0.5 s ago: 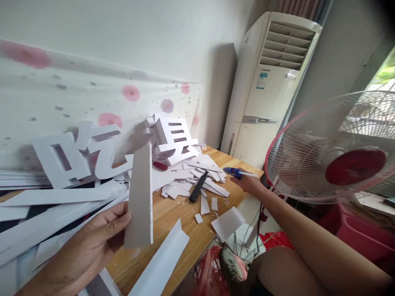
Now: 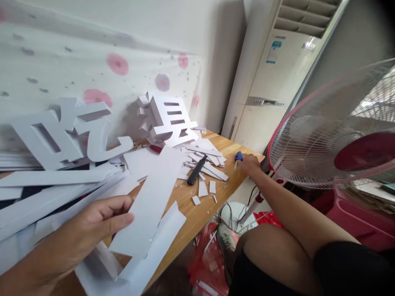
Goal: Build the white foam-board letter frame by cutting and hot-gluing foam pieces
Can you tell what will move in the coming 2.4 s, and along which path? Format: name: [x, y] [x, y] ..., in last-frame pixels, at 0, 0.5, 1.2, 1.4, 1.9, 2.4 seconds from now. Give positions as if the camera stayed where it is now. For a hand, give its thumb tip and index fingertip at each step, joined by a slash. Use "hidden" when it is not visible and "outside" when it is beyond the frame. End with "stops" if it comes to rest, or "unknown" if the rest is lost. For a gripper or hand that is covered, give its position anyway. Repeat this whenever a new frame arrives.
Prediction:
blue hot glue gun: [239, 157] [245, 162] stops
long white foam strip: [150, 201] [150, 259] [132, 288] [151, 277] [140, 285] [145, 273]
white foam letter frame: [111, 278] [111, 278] [111, 278] [111, 278] [111, 278] [104, 260]
left hand: [133, 218]/[134, 211] [141, 254]/[135, 266] outside outside outside outside
right hand: [236, 156]/[239, 154] [182, 212]/[175, 205] [173, 238]/[169, 243] [178, 236]/[166, 242] [177, 240]/[163, 247] [172, 240]/[169, 246]

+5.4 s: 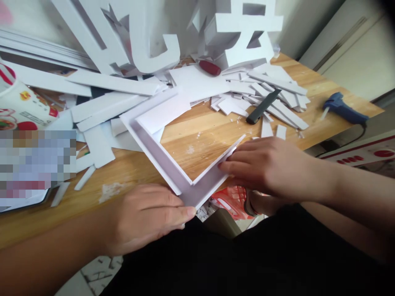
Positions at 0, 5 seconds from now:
long white foam strip: [213, 189] [214, 172]
left hand: [180, 224]/[194, 216] [140, 166]/[145, 169]

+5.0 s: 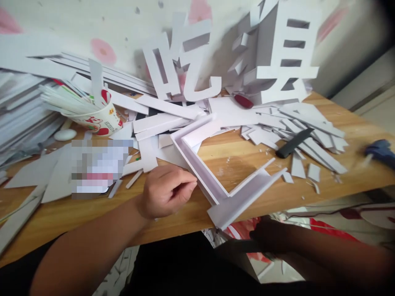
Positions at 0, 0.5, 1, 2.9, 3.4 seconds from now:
short white foam strip: hidden hidden [212, 247] [211, 212] [213, 212]
left hand: [193, 181]/[198, 185] [194, 247]/[205, 212] [191, 235]/[194, 204] [177, 235]/[205, 213] [177, 235]/[207, 213]

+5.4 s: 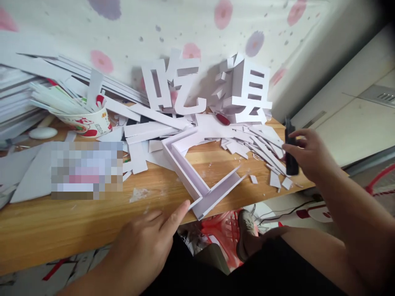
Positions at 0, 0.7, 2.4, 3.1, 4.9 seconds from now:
black utility knife: [291, 148] hidden [188, 218] [235, 149] [314, 190]
short white foam strip: [194, 203] [195, 203] hidden [186, 212] [279, 200]
left hand: [162, 226]/[189, 203] [164, 226]/[189, 202] [172, 227]/[181, 219] [166, 224]/[187, 199] [260, 197]/[264, 196]

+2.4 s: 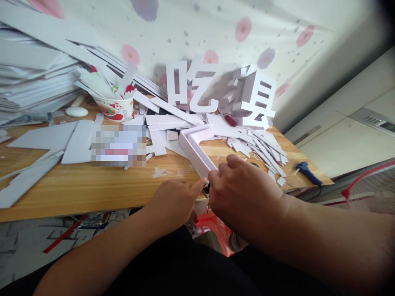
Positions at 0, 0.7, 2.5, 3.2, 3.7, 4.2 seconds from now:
black utility knife: [207, 188] [255, 136] [308, 182] [270, 189] [261, 175] hidden
short white foam strip: hidden [202, 187] [276, 185] [252, 181] [252, 180] [254, 179]
left hand: [190, 197]/[196, 193] [187, 193]/[203, 178] [262, 181]/[264, 182] [244, 182]/[249, 173] stops
right hand: [224, 193]/[222, 196] [289, 150]/[267, 146] [299, 174]/[293, 164] [271, 201]/[267, 177] [278, 208]/[264, 179] unknown

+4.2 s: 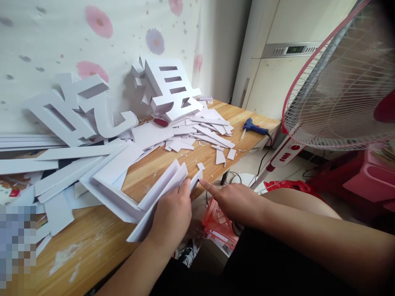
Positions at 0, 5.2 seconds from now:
short white foam strip: [195, 181] [123, 170]
left hand: [184, 193]/[190, 180] [103, 222]/[100, 233]

